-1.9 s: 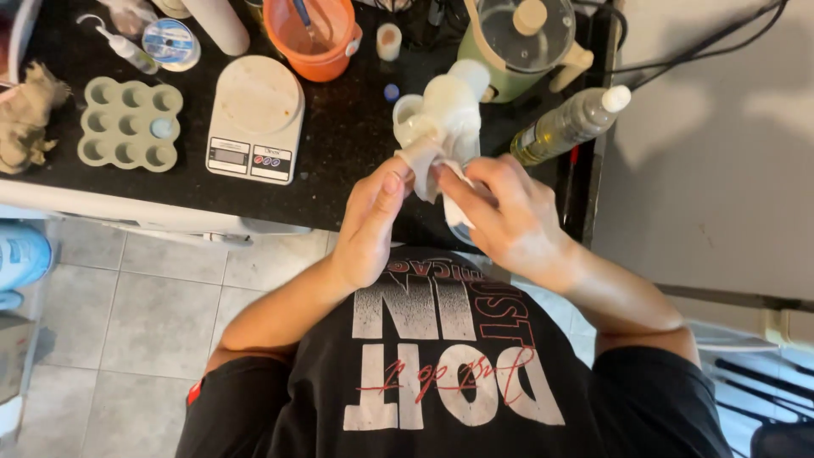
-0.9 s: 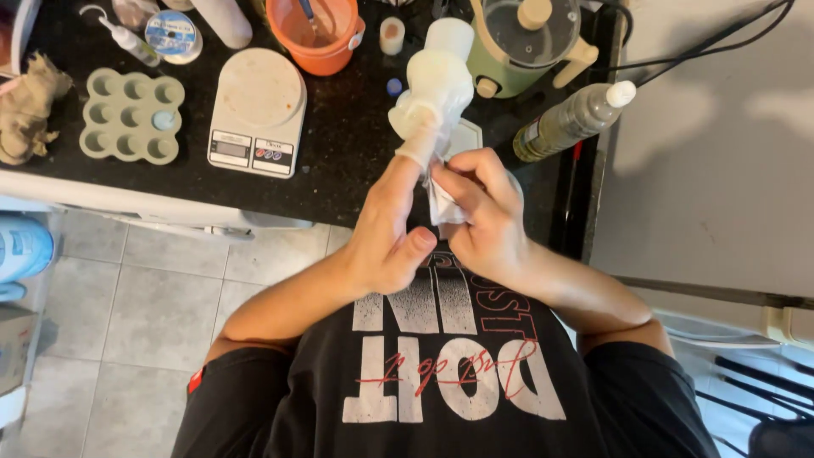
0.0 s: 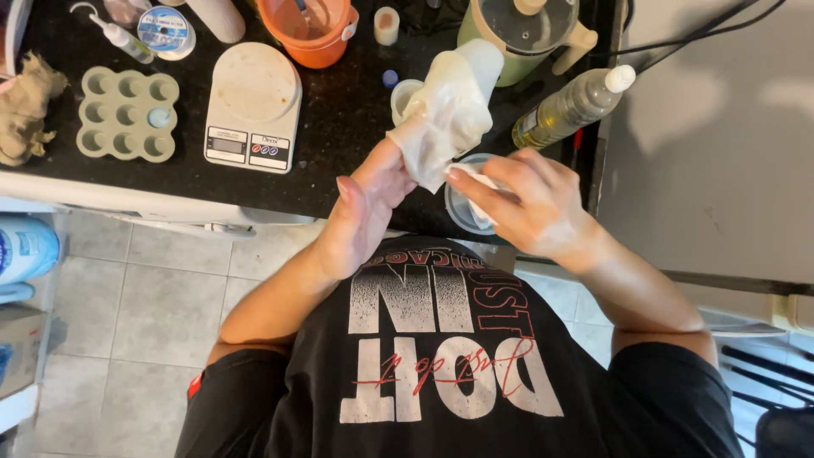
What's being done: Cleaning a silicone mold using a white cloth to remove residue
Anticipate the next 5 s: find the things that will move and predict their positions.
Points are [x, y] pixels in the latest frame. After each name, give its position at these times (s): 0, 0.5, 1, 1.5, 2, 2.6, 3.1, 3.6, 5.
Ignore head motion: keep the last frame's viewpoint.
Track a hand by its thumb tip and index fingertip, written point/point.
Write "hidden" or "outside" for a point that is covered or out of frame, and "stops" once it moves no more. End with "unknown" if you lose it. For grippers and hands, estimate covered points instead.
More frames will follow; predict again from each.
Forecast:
translucent white silicone mold: [449, 112] [454, 107] [449, 107] [428, 85] [415, 82] [425, 91] [433, 80] [444, 79] [485, 121]
white cloth: [476, 196] [522, 210] [517, 168] [451, 200] [442, 195] [461, 206] [453, 192] [467, 194] [527, 225]
left hand: [361, 189]/[424, 115] [410, 155]/[424, 110] [435, 173]/[428, 137] [412, 155]/[409, 122] [413, 160]/[408, 125] [404, 151]/[403, 123] [409, 145]/[406, 115] [417, 149]/[415, 117] [408, 189]/[415, 163]
right hand: [491, 194]/[462, 173] [524, 188]/[495, 174] [481, 169]/[485, 136] [456, 167]/[444, 152] [446, 163]/[437, 152] [458, 181]/[445, 171] [463, 170]/[440, 154] [471, 169]/[449, 163] [507, 197]/[498, 189]

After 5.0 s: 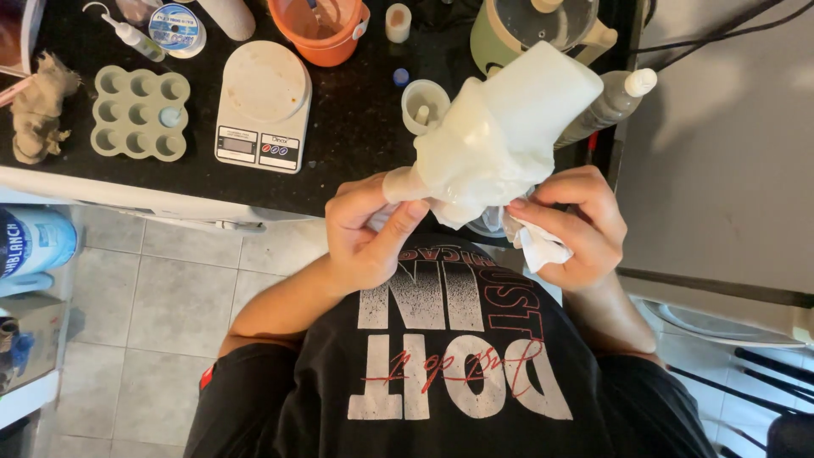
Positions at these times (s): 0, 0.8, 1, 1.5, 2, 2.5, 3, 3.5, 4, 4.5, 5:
translucent white silicone mold: [496, 137] [466, 116] [473, 110] [472, 114] [461, 121] [459, 121] [459, 130] [464, 134] [459, 129] [458, 113] [450, 119]
white cloth: [537, 243] [534, 189] [476, 186] [476, 187] [507, 188] [516, 179] [517, 188] [518, 198] [526, 166] [533, 206] [512, 191]
left hand: [416, 204]/[423, 179] [427, 158]/[429, 139] [434, 154]/[435, 131] [433, 160]/[431, 132] [424, 156]/[422, 136] [448, 159]/[419, 126] [443, 169]/[418, 140] [451, 177]/[422, 142] [452, 171]/[432, 146] [438, 145]/[416, 134] [443, 161]/[425, 143]
right hand: [517, 213]/[508, 205] [501, 156]/[507, 144] [472, 174]/[455, 164] [473, 178]/[460, 172] [496, 180]/[482, 163] [473, 163]/[511, 129] [478, 157]/[513, 139] [479, 165]/[516, 146] [492, 153]/[509, 125] [521, 179]/[512, 178] [483, 177]/[479, 160]

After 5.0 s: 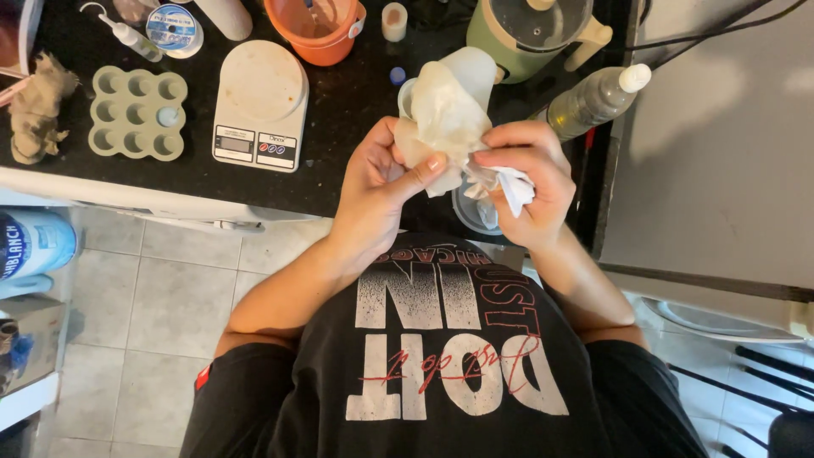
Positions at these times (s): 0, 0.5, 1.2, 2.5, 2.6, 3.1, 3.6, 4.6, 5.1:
translucent white silicone mold: [446, 114] [443, 107] [473, 124] [474, 153] [472, 148] [457, 95] [455, 90] [476, 125] [466, 114]
white cloth: [509, 186] [481, 189] [526, 213] [534, 194] [540, 172] [541, 139] [508, 154] [514, 185] [478, 183]
left hand: [440, 157]/[422, 139] [438, 161]/[417, 147] [417, 162]/[410, 142] [468, 194]/[437, 168] [468, 196]/[442, 169] [443, 121]/[419, 113] [454, 110]/[443, 98] [449, 134]/[439, 123] [445, 128]/[429, 126]
right hand: [480, 173]/[476, 156] [475, 168]/[455, 157] [515, 182]/[497, 177] [496, 178]/[496, 160] [509, 152]/[500, 143] [527, 111]/[523, 92] [487, 136]/[483, 115] [518, 161]/[510, 157] [471, 157]/[463, 148]

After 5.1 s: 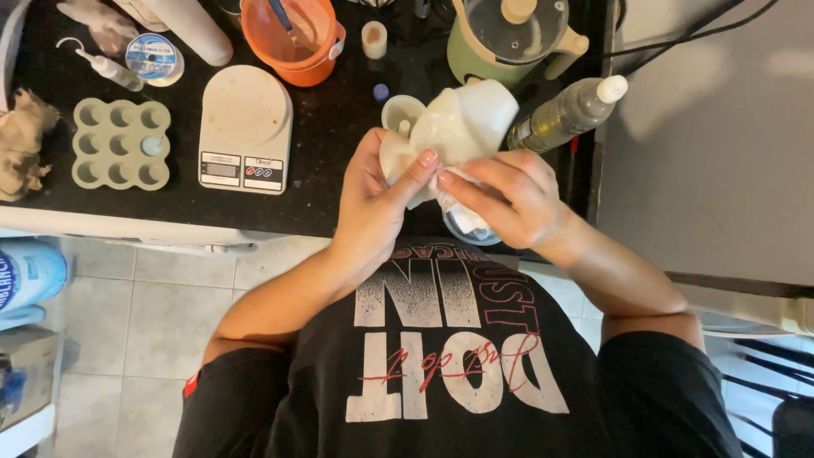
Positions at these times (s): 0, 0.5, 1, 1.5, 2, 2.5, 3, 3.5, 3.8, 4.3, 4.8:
translucent white silicone mold: [449, 137] [444, 155] [451, 170] [452, 172] [452, 166] [443, 163] [443, 164] [448, 167] [447, 168] [434, 174] [447, 190]
white cloth: [463, 209] [459, 226] [481, 249] [489, 249] [510, 224] [470, 228] [470, 238] [595, 188] [540, 193] [506, 236] [525, 242]
left hand: [429, 153]/[413, 150] [423, 180]/[404, 175] [423, 188]/[406, 189] [428, 193]/[410, 193] [431, 188]/[430, 180] [424, 178]/[414, 179] [417, 179]/[406, 183] [417, 181]/[404, 184] [420, 194]/[396, 193] [406, 184]/[388, 169] [434, 223]/[408, 187]
right hand: [455, 183]/[446, 174] [458, 196]/[445, 192] [473, 218]/[469, 207] [475, 213]/[478, 212] [463, 204]/[488, 182] [463, 195]/[460, 189] [465, 210]/[462, 202] [613, 163]/[593, 158] [507, 185]/[517, 158] [469, 189]/[485, 199] [490, 192]/[500, 205]

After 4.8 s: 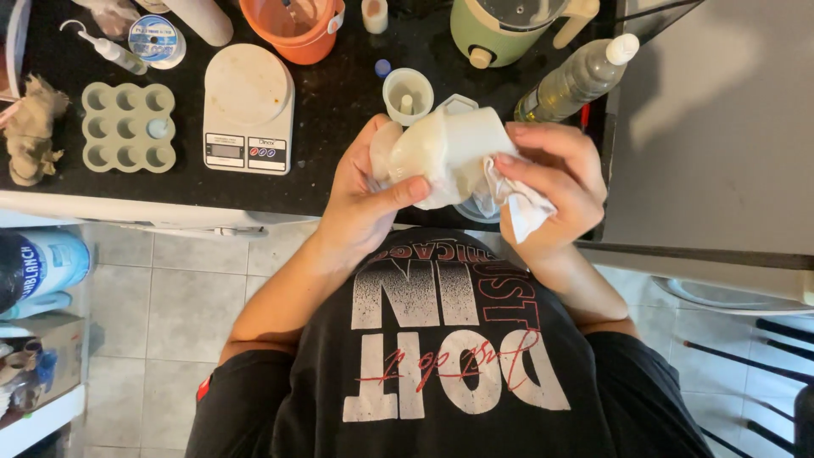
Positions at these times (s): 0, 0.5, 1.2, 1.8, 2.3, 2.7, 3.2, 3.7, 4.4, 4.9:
translucent white silicone mold: [441, 153] [421, 138] [402, 125] [369, 100] [351, 113] [351, 107] [343, 88] [369, 98] [415, 111] [419, 129]
white cloth: [521, 204] [495, 178] [434, 176] [396, 161] [424, 146] [399, 163] [370, 159] [463, 148] [493, 95] [466, 125]
left hand: [429, 188]/[403, 153] [434, 164]/[394, 142] [407, 149]/[377, 152] [362, 134]/[335, 136] [348, 127]/[314, 114] [355, 134]/[329, 122] [348, 133]/[319, 133] [339, 110]/[323, 108] [384, 139]/[369, 104] [435, 168]/[408, 147]
right hand: [484, 153]/[495, 167] [444, 147]/[466, 131] [425, 151]/[421, 132] [385, 131]/[389, 128] [404, 139]/[406, 112] [369, 149]/[375, 125] [361, 130]/[359, 124] [463, 120]/[446, 109] [462, 108]/[479, 71] [447, 129]/[444, 122]

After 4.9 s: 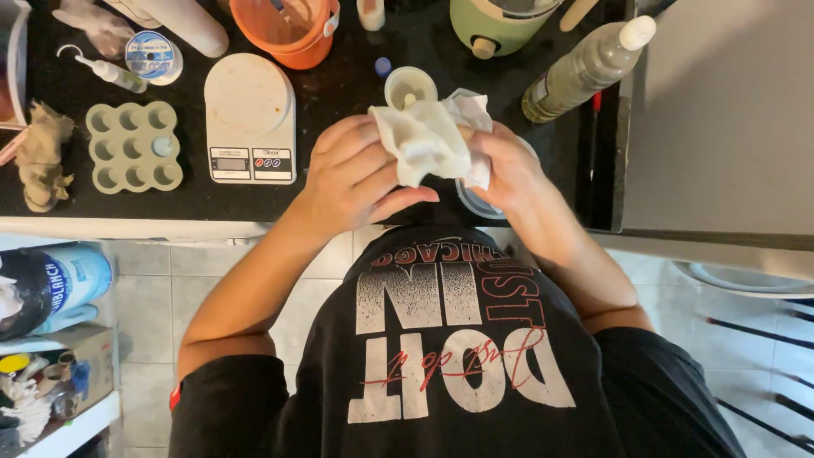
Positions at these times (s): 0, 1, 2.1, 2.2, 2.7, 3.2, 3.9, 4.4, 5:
translucent white silicone mold: [422, 141] [435, 154] [437, 153] [438, 159] [452, 156] [419, 150] [411, 164] [407, 167] [420, 164]
white cloth: [472, 130] [533, 171] [530, 183] [531, 184] [526, 154] [551, 158] [532, 159] [548, 173] [527, 172]
stained crumpled white wipe: [498, 187] [498, 187] [498, 187] [498, 187] [498, 187] [498, 187] [498, 171] [532, 148] [506, 135]
left hand: [442, 187]/[412, 166] [450, 177]/[428, 154] [445, 161]/[431, 134] [446, 172]/[432, 149] [450, 170]/[456, 132] [426, 135]/[408, 130] [414, 154]/[398, 141] [408, 158]/[391, 143] [435, 163]/[414, 149]
right hand: [452, 136]/[448, 129] [474, 168]/[500, 132] [473, 191]/[501, 158] [474, 194]/[498, 164] [483, 175]/[487, 144] [530, 148]/[538, 144] [485, 192]/[499, 173] [551, 154]/[544, 152] [527, 151]/[525, 128]

